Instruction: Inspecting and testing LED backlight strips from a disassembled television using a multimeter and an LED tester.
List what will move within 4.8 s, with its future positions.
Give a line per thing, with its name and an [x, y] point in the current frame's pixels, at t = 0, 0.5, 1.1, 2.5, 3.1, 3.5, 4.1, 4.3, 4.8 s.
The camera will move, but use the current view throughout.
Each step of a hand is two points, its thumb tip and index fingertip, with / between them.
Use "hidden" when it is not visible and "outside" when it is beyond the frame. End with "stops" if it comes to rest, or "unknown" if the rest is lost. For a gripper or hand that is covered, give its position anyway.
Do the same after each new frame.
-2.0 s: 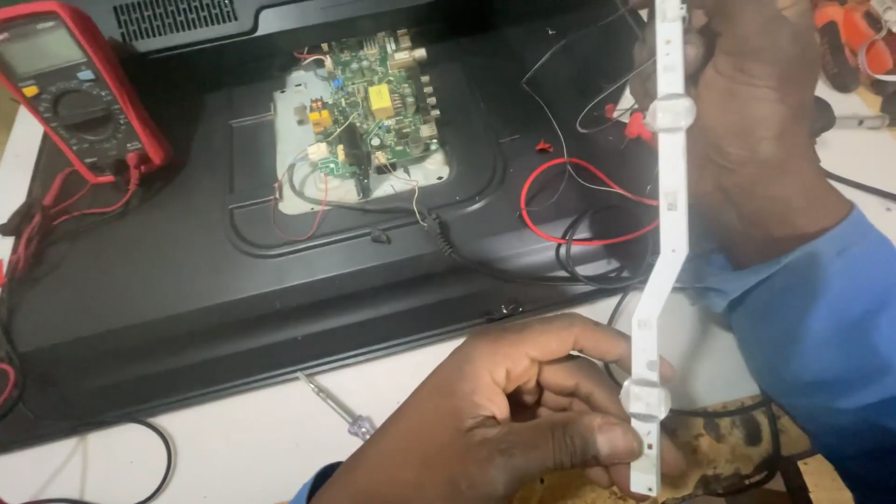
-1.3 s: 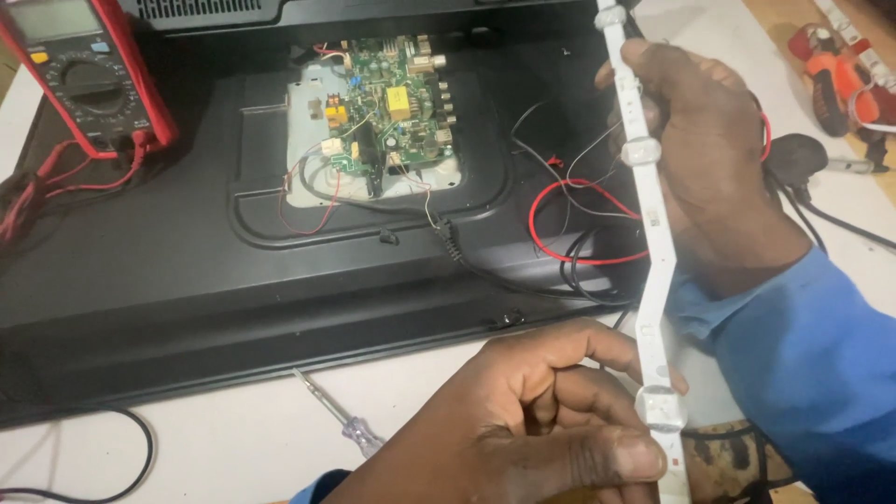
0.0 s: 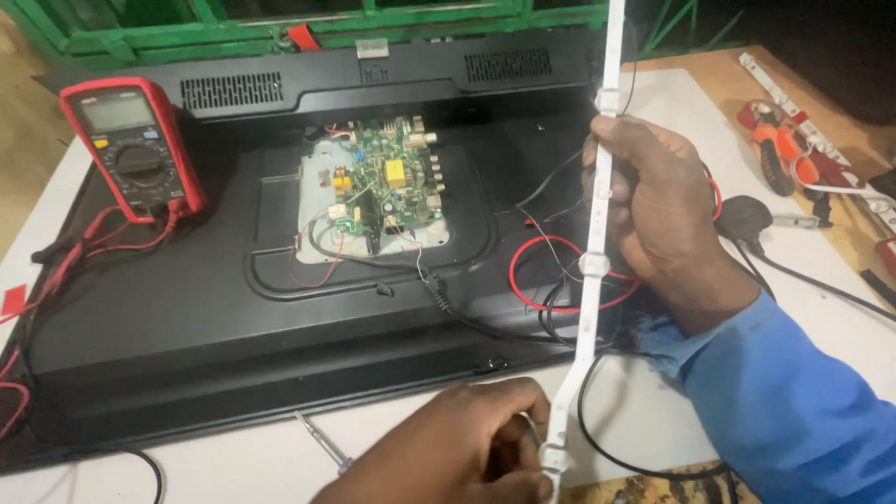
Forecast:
white LED backlight strip: [605, 133] [578, 138] [600, 209] [247, 334] [209, 338] [225, 324] [225, 337] [230, 325] [243, 295]
left hand: [547, 486]/[532, 458] [377, 417]/[383, 365] [681, 179]/[668, 159] [415, 354]/[343, 288] [416, 340]/[338, 301] [414, 324]/[338, 321] [421, 327]/[343, 337] [408, 325]/[330, 332] [412, 304]/[355, 311]
right hand: [602, 119]/[594, 160] [554, 159]/[535, 177] [506, 261]/[504, 290] [810, 312]/[708, 325] [668, 294]/[647, 265] [674, 310]/[660, 330] [668, 244]/[674, 269] [699, 224]/[664, 245] [632, 292]/[635, 302]

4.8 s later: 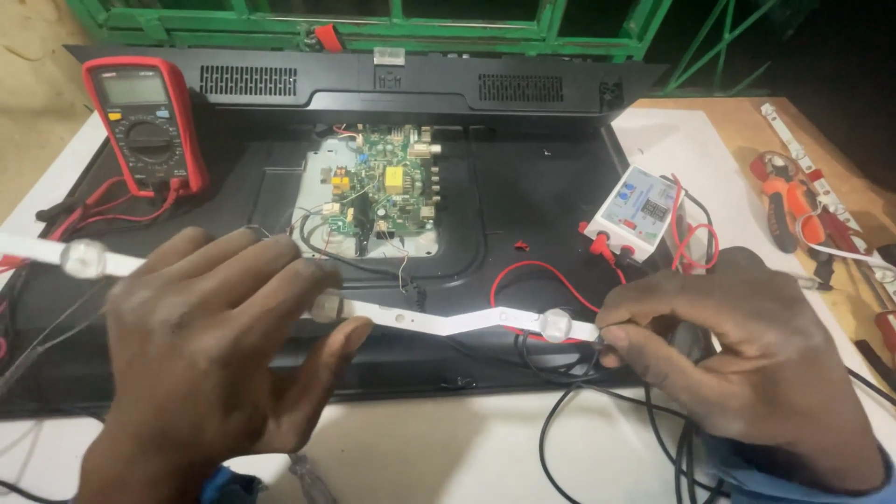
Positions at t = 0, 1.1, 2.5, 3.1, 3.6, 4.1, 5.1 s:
white LED backlight strip: [203, 280] [290, 340] [226, 324] [246, 319] [253, 354] [242, 342] [201, 334]
left hand: [374, 312]/[318, 310] [508, 432]/[461, 415] [454, 412]/[400, 393] [462, 387]/[413, 382] [479, 375]/[422, 397] [458, 336]/[414, 351] [466, 356]/[431, 351]
right hand: [604, 330]/[607, 341] [647, 455]/[640, 456] [708, 486]/[612, 369] [599, 477]/[618, 480] [545, 383]/[544, 348] [575, 312]/[539, 313] [625, 282]/[623, 305]

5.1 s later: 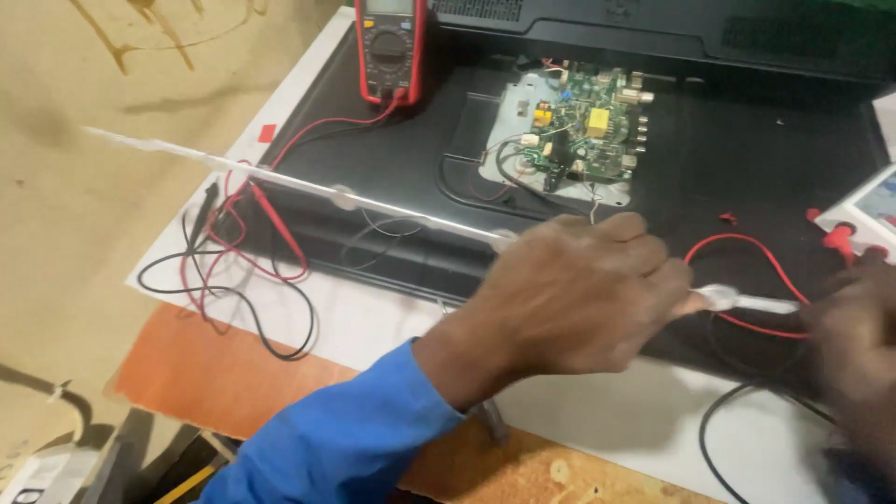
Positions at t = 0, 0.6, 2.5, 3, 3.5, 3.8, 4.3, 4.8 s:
white LED backlight strip: [434, 223] [475, 174] [739, 172] [603, 128] [613, 127] [641, 133] [659, 215] [645, 220]
white LED backlight strip: hidden hidden hidden [638, 142] [660, 139] [681, 147] [691, 249] [665, 231]
left hand: [693, 303]/[634, 294] [667, 288]/[658, 266] unknown
right hand: [864, 288]/[853, 313] [830, 241]/[813, 276] outside/[743, 310] [729, 384]/[697, 364] [735, 352]/[706, 371] [723, 338]/[724, 366] [712, 391]/[711, 385] [701, 374]/[680, 385]

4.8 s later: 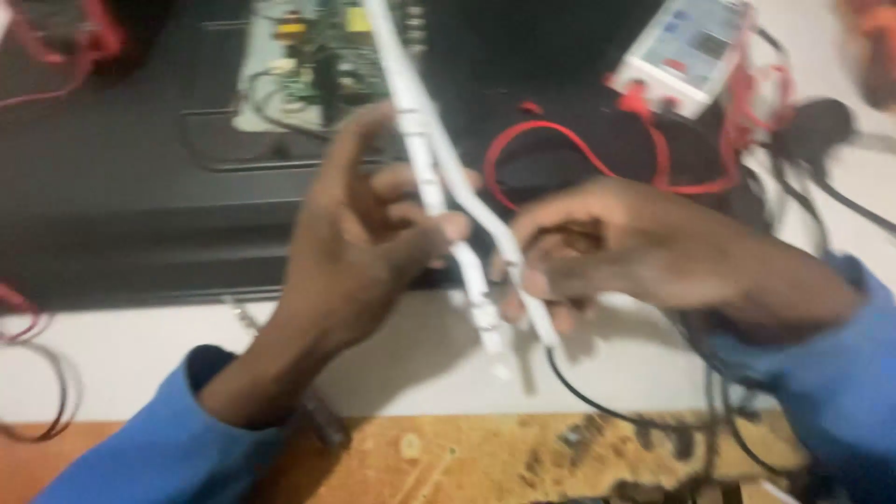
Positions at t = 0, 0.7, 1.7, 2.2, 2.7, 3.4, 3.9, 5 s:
white LED backlight strip: [409, 126] [372, 125] [357, 135] [334, 119] [356, 128] [331, 114] [333, 116] [326, 81]
white LED backlight strip: [437, 133] [426, 125] [471, 103] [408, 93] [407, 106] [387, 86] [369, 98] [352, 74]
left hand: [455, 222]/[398, 113] [406, 202]/[377, 97] [372, 215]/[374, 90] [401, 220]/[404, 127] [427, 229]/[428, 135] [395, 222]/[412, 133] [396, 226]/[413, 129] [407, 208]/[410, 135]
right hand: [510, 291]/[506, 306] [530, 277]/[512, 285] [594, 247]/[559, 241] [563, 309]/[543, 262] [543, 350]/[544, 298] [584, 348]/[563, 274] [578, 312]/[550, 272] unknown

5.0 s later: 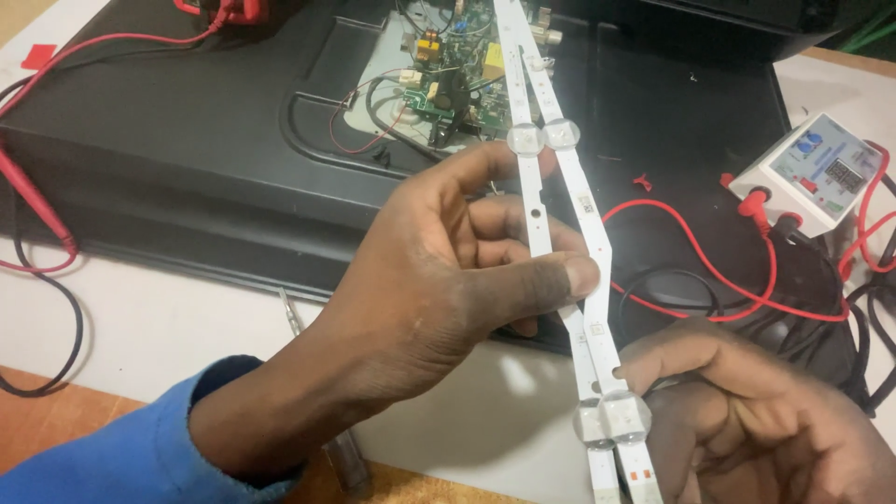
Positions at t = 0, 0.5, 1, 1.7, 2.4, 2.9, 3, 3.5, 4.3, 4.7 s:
white LED backlight strip: [522, 119] [519, 105] [518, 96] [518, 92] [520, 96] [518, 98] [518, 98] [516, 100] [516, 85] [515, 88]
white LED backlight strip: [554, 119] [551, 107] [547, 102] [546, 102] [551, 102] [550, 103] [550, 103] [551, 105] [546, 94] [546, 96]
left hand: [588, 276]/[572, 193] [590, 274]/[570, 195] [590, 275]/[569, 195] [586, 278]/[566, 200] [588, 281]/[575, 186] [590, 280]/[581, 176] [590, 278]/[582, 175] [587, 280]/[575, 202] [588, 280]/[580, 179] [589, 279]/[582, 180]

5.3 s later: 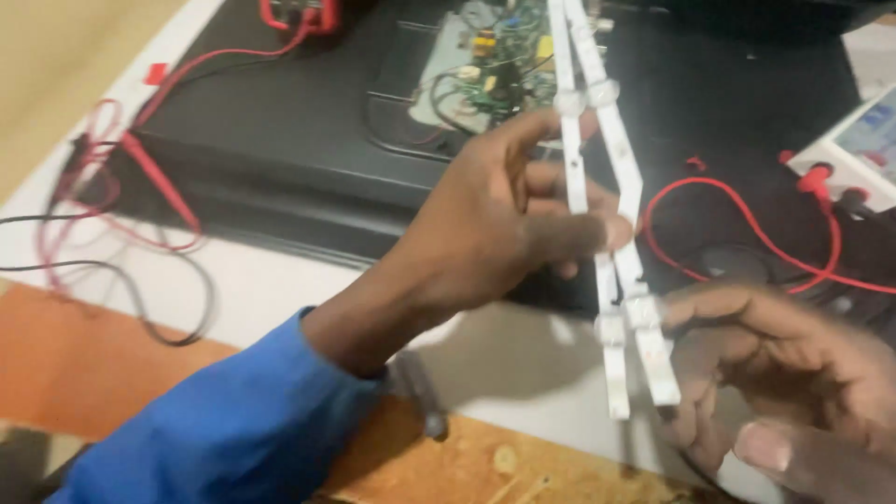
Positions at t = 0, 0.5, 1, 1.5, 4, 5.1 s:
white LED backlight strip: [567, 91] [586, 37] [571, 43] [599, 89] [581, 93] [732, 66]
white LED backlight strip: [602, 92] [604, 49] [552, 82] [574, 119] stops
white LED tester with leads: [857, 151] [857, 151] [857, 151] [871, 145] outside outside
small metal blade tool: hidden outside outside outside hidden [810, 212]
left hand: [625, 238]/[607, 153] [612, 234]/[619, 161] [562, 216]/[535, 104] [881, 215]/[870, 104] [578, 213]/[554, 159] [747, 152]/[719, 119]
right hand: [711, 437]/[651, 326] [614, 439]/[600, 392] outside outside outside [823, 229]/[851, 224]

